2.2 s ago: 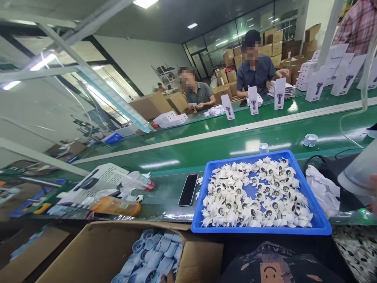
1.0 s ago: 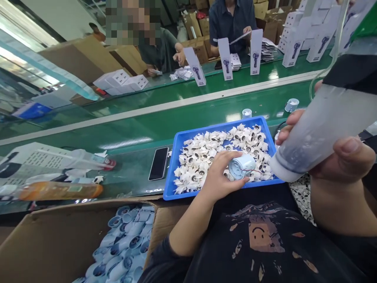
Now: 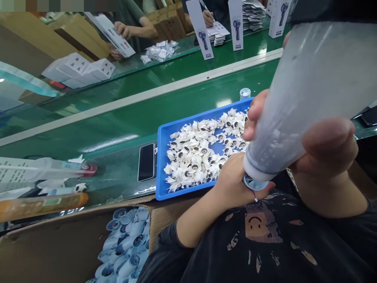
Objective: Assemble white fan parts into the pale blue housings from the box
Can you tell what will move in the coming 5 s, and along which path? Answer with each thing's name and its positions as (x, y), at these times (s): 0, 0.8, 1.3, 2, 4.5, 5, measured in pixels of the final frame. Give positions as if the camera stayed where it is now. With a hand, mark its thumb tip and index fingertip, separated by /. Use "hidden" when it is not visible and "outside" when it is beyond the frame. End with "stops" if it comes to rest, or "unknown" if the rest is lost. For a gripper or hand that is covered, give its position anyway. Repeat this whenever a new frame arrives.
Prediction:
translucent dispenser bottle with green lid: (311, 88) (320, 100) (320, 100) (320, 100) (357, 83) (348, 92)
pale blue fan housing: (256, 181) (208, 158) (207, 155) (235, 169) hidden hidden
left hand: (273, 183)/(259, 175) (222, 159)/(211, 148) (220, 158)/(207, 145) (245, 178)/(238, 154) unknown

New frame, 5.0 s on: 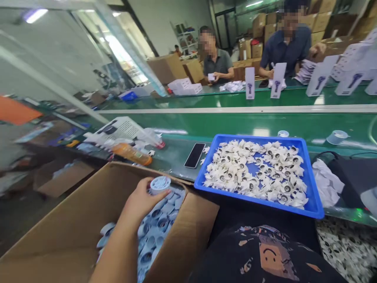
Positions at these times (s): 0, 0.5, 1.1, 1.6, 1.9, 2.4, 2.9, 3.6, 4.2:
translucent dispenser bottle with green lid: outside outside outside outside (353, 152) stops
pale blue fan housing: hidden (251, 185) (289, 224) (283, 209) (234, 175) (243, 175) (246, 177) (245, 191) (259, 199)

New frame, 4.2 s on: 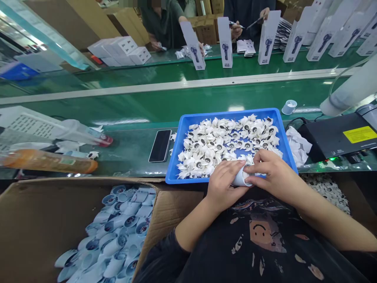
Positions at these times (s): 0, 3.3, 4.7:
translucent dispenser bottle with green lid: (353, 89) (354, 118) (375, 125)
pale blue fan housing: hidden (235, 179) (221, 159)
left hand: (250, 182)/(249, 163) (241, 190)/(238, 165) (233, 162)/(226, 145)
right hand: (246, 177)/(241, 175) (366, 125)/(334, 111) unknown

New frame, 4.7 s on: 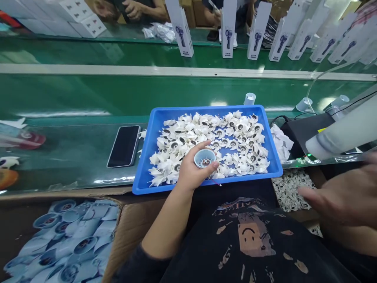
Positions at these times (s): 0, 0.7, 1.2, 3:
pale blue fan housing: (204, 159) (207, 156) (232, 176) hidden
white fan impeller: hidden (258, 160) (239, 173) hidden
left hand: (219, 162)/(211, 143) (221, 162)/(211, 147) (242, 185)/(242, 162) unknown

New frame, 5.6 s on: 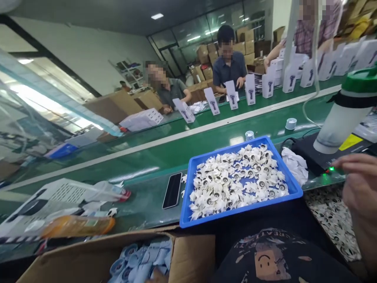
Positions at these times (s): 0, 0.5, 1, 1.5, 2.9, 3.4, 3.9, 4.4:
translucent dispenser bottle with green lid: (345, 112) (348, 120) (326, 125) (320, 131) (336, 124) stops
pale blue fan housing: hidden hidden (223, 217) (288, 207) (229, 190) (221, 188) (256, 199) (261, 206)
right hand: (342, 169)/(342, 161) (333, 135)/(360, 109) (337, 145)/(305, 134) (328, 155)/(305, 135) (271, 181)/(267, 180) (265, 172)/(263, 174) (271, 192)/(263, 187) (260, 205)/(257, 202)

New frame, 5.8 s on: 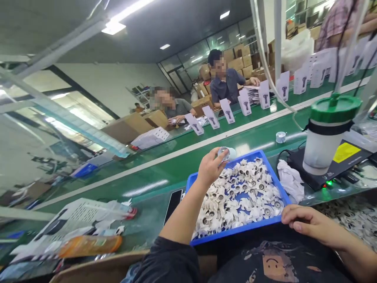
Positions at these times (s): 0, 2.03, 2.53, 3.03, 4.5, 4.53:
translucent dispenser bottle with green lid: (326, 138) (326, 138) (326, 138) (297, 147) (301, 169) (301, 169)
pale blue fan housing: hidden hidden hidden (222, 227) (196, 214) (194, 214)
right hand: (291, 225)/(282, 225) (291, 250)/(273, 239) unknown

